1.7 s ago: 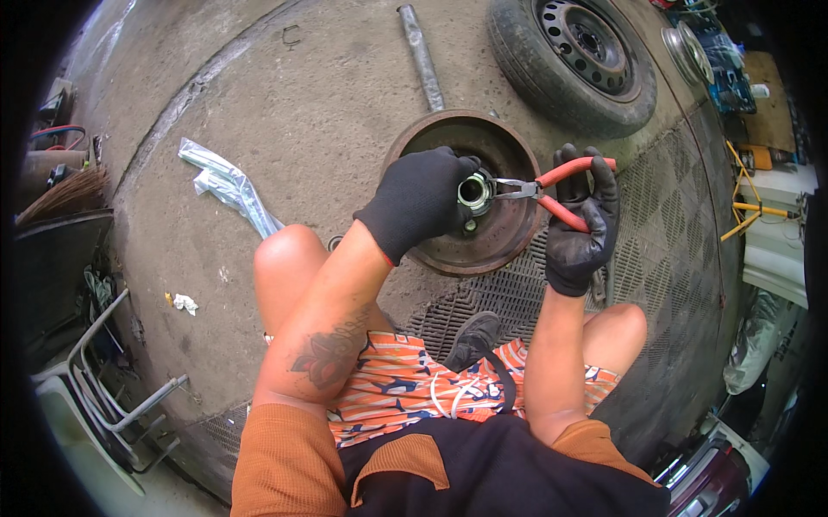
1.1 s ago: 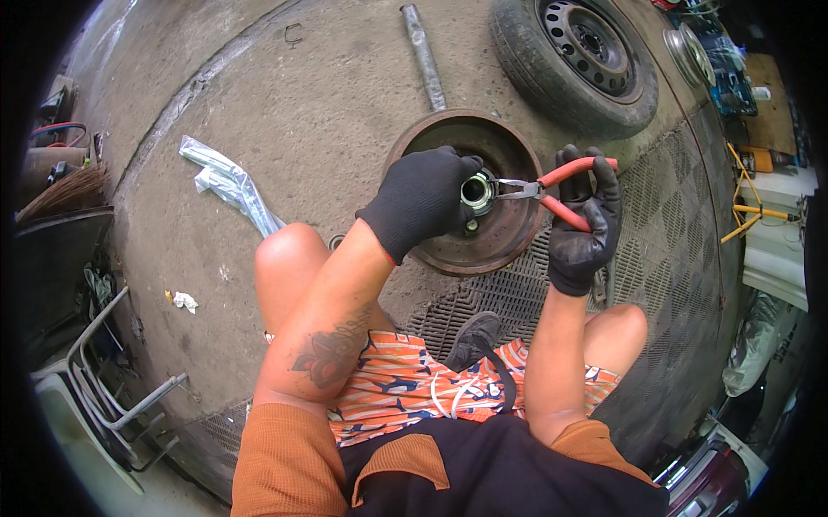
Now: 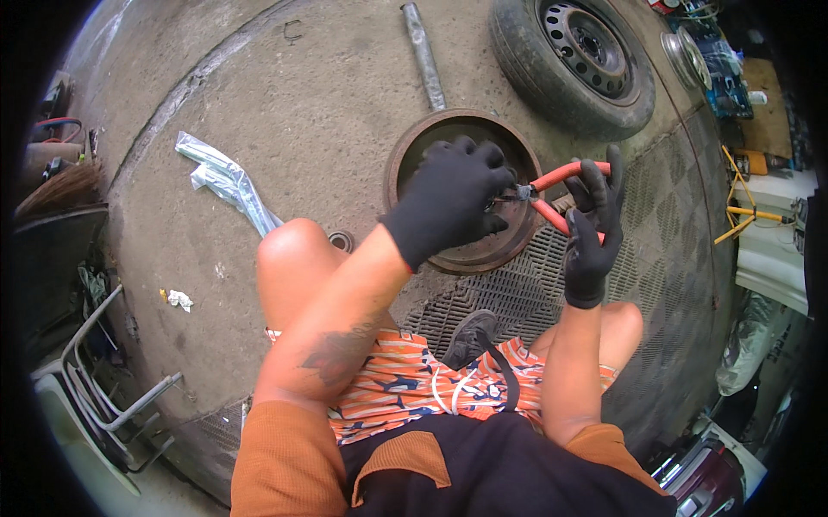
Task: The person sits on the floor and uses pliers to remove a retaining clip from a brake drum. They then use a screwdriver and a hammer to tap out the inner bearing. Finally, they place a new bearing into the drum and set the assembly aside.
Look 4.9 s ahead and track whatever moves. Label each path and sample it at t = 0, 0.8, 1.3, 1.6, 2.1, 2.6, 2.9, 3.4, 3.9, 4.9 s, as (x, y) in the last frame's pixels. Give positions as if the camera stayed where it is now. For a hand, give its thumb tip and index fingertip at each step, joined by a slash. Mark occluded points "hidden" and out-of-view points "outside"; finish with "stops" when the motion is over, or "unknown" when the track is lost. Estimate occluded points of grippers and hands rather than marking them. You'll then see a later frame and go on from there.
red-handled pliers: (541, 194) (545, 183) (545, 192) (542, 194) (543, 196) (541, 194) (544, 192) (533, 197) (517, 196) (517, 197)
metal retaining clip: hidden hidden (499, 199) (501, 198) (501, 200) hidden hidden hidden (488, 200) (483, 202)
left hand: (487, 210)/(503, 179) (516, 177)/(512, 178) (496, 131)/(495, 157) (493, 127)/(494, 158) (493, 130)/(494, 159) (501, 137)/(492, 155) (499, 135)/(489, 157) (482, 126)/(484, 154) (470, 133)/(479, 152) (463, 190)/(454, 191)
right hand: (577, 218)/(586, 165) (579, 221)/(585, 197) (573, 221)/(571, 186) (573, 228)/(568, 180) (577, 221)/(559, 178) (573, 212)/(553, 177) (573, 205)/(555, 178) (567, 212)/(563, 192) (564, 211)/(549, 185) (568, 211)/(556, 189)

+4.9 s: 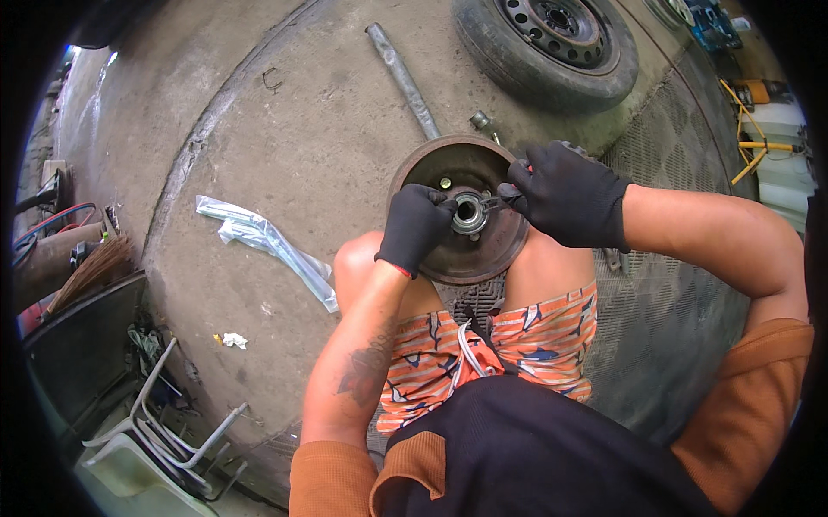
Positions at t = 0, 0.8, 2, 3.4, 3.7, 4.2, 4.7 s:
red-handled pliers: (502, 198) (516, 173) (506, 146) (538, 196) stops
rusty brake drum: (459, 209) (459, 209) (449, 205) (451, 195) (455, 195) stops
black and orange screwdriver: hidden hidden (517, 198) (584, 149) (576, 173) (561, 195) (531, 197)
left hand: (454, 202)/(447, 202) (450, 197)/(448, 191) (405, 140)/(403, 144) (408, 148)/(396, 150) stops
right hand: (539, 208)/(527, 190) (545, 188)/(541, 170) (523, 163)/(517, 141) (577, 152)/(574, 117) (530, 181)/(538, 146) (519, 200)/(527, 170) (503, 203)/(507, 172)

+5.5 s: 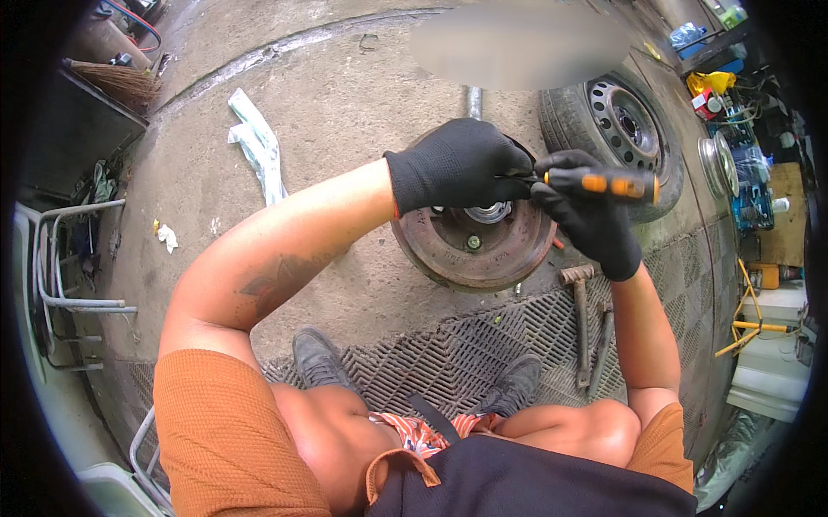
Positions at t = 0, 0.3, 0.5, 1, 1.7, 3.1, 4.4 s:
rusty brake drum: (475, 213) (471, 208) (473, 208) (475, 208) (473, 209) (470, 207) (458, 208)
black and orange screwdriver: (599, 184) (597, 211) (599, 215) (592, 201) (575, 203) (596, 186) (525, 261)
left hand: (515, 192)/(518, 168) (477, 139)/(458, 117) (476, 140)/(458, 125) (474, 139)/(456, 126) (475, 144)/(458, 125) (461, 143)/(451, 128) (452, 142)/(439, 129)
right hand: (535, 195)/(543, 176) (549, 199)/(550, 186) (552, 199)/(554, 192) (541, 186)/(544, 184) (524, 197)/(533, 191) (533, 201)/(533, 195) (526, 234)/(534, 227)

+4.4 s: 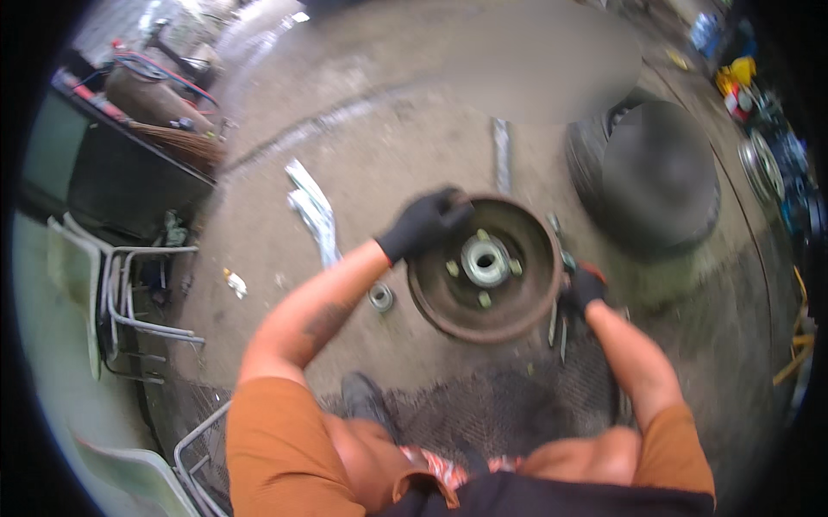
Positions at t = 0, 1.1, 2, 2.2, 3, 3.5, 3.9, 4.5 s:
rusty brake drum: (484, 266) (489, 264) (503, 266) stops
black and orange screwdriver: (567, 310) hidden (555, 339) stops
long steel rod: (552, 323) (562, 335) (618, 245) (591, 252) (591, 228) (586, 220) (605, 208) (570, 176)
left hand: (471, 207)/(463, 195) (469, 202)/(457, 200) (490, 194)/(473, 202) stops
right hand: (566, 284)/(574, 276) (557, 325)/(557, 325) (538, 247)/(545, 241) (523, 258)/(533, 251) (524, 245)/(532, 243) (515, 242)/(525, 237) (518, 222)/(533, 217) (481, 225)/(492, 214)

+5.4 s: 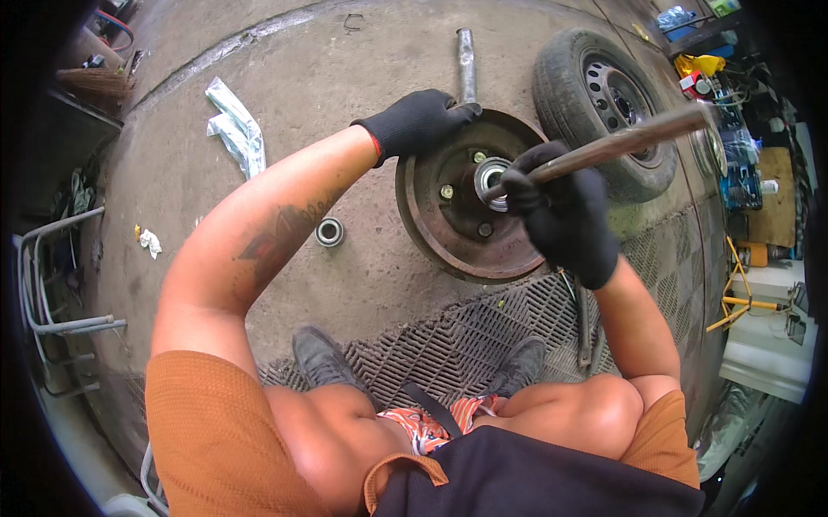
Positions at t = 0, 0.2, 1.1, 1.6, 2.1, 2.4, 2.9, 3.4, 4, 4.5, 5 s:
rusty brake drum: (480, 195) (475, 193) (420, 212) (444, 192) (464, 186) (469, 188) (475, 190) (475, 189) (477, 189) (492, 190) (492, 190)
long steel rod: (599, 151) (657, 166) (637, 157) (645, 166) (566, 188) (547, 177) (539, 169) (543, 166) (528, 191) (620, 144) (626, 139)
left hand: (476, 112)/(447, 123) (467, 113)/(451, 106) (418, 105)/(393, 129) (441, 105)/(417, 124) (462, 106)/(435, 129) (466, 108)/(437, 133) (467, 107)/(438, 130) (468, 109)/(436, 129) (465, 107)/(437, 129) (508, 89)/(497, 66) outside/(599, 16)
right hand: (517, 172)/(526, 168) (600, 164)/(595, 161) (577, 124)/(570, 133) (597, 182)/(599, 144) (554, 219)/(541, 173) (555, 219)/(538, 169) (558, 226)/(544, 174) (560, 223)/(544, 173) (553, 224)/(534, 180) (587, 170)/(590, 141) (571, 237)/(576, 238)

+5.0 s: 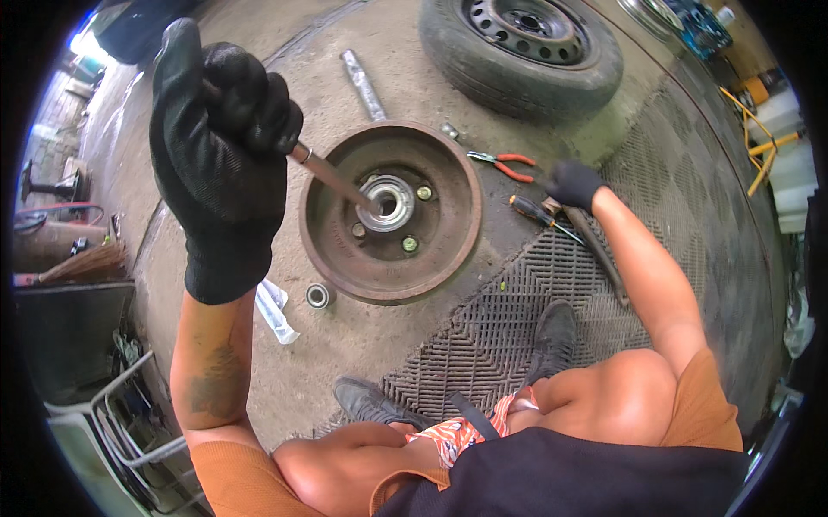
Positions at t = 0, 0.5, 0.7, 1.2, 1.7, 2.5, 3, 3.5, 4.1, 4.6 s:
rusty brake drum: (391, 212) (391, 212) (391, 212) (393, 222) (396, 222) (389, 211) (412, 203) (420, 204) stops
long steel rod: (310, 160) (209, 256) (266, 289) (370, 321) stops
dark ball-peen hammer: (632, 290) (632, 290) (632, 290) (632, 290) (632, 290) (618, 228) (420, 250) (365, 255) (338, 277) (317, 295)
left hand: (207, 80)/(242, 59) (231, 173)/(237, 193) (276, 242)/(282, 264) (376, 318)/(380, 302) (359, 298)/(362, 286) (283, 157)/(296, 173) (352, 137)/(350, 157) (360, 138)/(349, 146) (354, 130)/(352, 156) (360, 136)/(343, 141)
right hand: (546, 190)/(554, 186) (553, 227)/(566, 225) (508, 175)/(514, 169) (399, 156)/(406, 149) (416, 162)/(425, 160) (616, 234)/(625, 225) (529, 231)/(525, 159) (502, 249)/(486, 186) (493, 251)/(460, 203) (485, 259)/(447, 211)

